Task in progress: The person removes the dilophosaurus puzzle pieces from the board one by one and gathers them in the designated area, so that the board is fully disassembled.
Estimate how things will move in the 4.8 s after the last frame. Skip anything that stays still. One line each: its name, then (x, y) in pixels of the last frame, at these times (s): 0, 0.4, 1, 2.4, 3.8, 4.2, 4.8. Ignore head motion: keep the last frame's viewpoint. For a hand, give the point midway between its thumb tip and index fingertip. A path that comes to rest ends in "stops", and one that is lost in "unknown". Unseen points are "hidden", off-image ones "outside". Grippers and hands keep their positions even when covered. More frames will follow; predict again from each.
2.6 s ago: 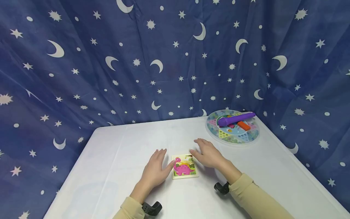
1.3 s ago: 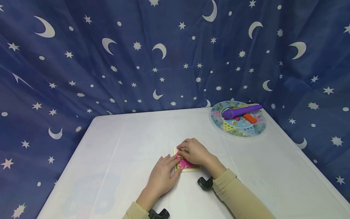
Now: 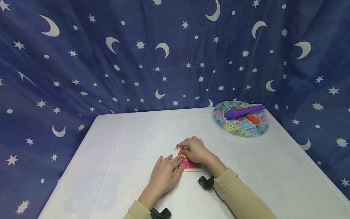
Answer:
right hand: (178, 149) (180, 149) (184, 149) (180, 148) (181, 148) (179, 151) (186, 144)

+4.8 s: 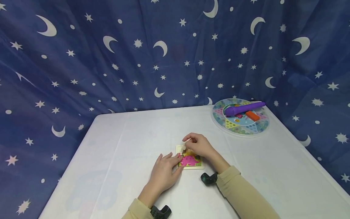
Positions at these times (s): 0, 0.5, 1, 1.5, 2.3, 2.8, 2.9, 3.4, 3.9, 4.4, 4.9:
puzzle piece with pink dinosaur head: (184, 147) (206, 133) (215, 141) (213, 143) stops
right hand: (185, 142) (207, 132) (211, 137) (213, 140) (214, 141) (212, 139) (210, 139) (198, 139) (185, 148) (183, 151) (183, 152)

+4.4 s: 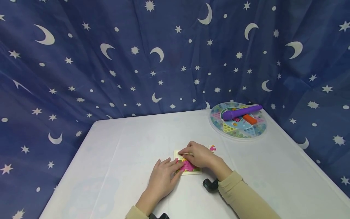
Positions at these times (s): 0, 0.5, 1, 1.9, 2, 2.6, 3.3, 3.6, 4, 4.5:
cream puzzle piece with pink tab: (184, 154) (184, 155) (184, 155) (186, 152) (186, 152) (187, 154) (186, 152) (189, 148) (200, 143) (218, 139)
right hand: (181, 155) (181, 156) (181, 157) (181, 154) (182, 154) (184, 156) (185, 154) (188, 150) (198, 143) (216, 137)

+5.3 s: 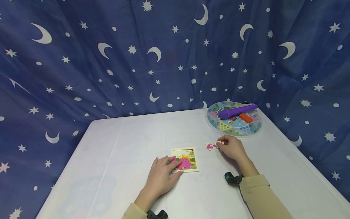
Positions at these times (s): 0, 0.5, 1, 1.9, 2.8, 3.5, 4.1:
right hand: (217, 142) (218, 142) (207, 143) (193, 153) (192, 155) stops

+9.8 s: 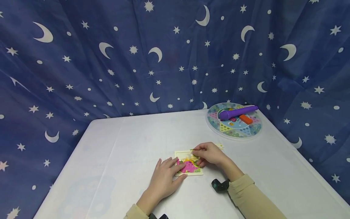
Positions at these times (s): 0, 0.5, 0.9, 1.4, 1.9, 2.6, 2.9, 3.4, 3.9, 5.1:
puzzle piece with dark green leaves: (195, 154) (194, 154) (194, 154) (193, 153) (211, 141) (229, 146) stops
right hand: (192, 153) (192, 154) (192, 152) (191, 151) (208, 137) (229, 141) (229, 143) (228, 138) (195, 154) (195, 163)

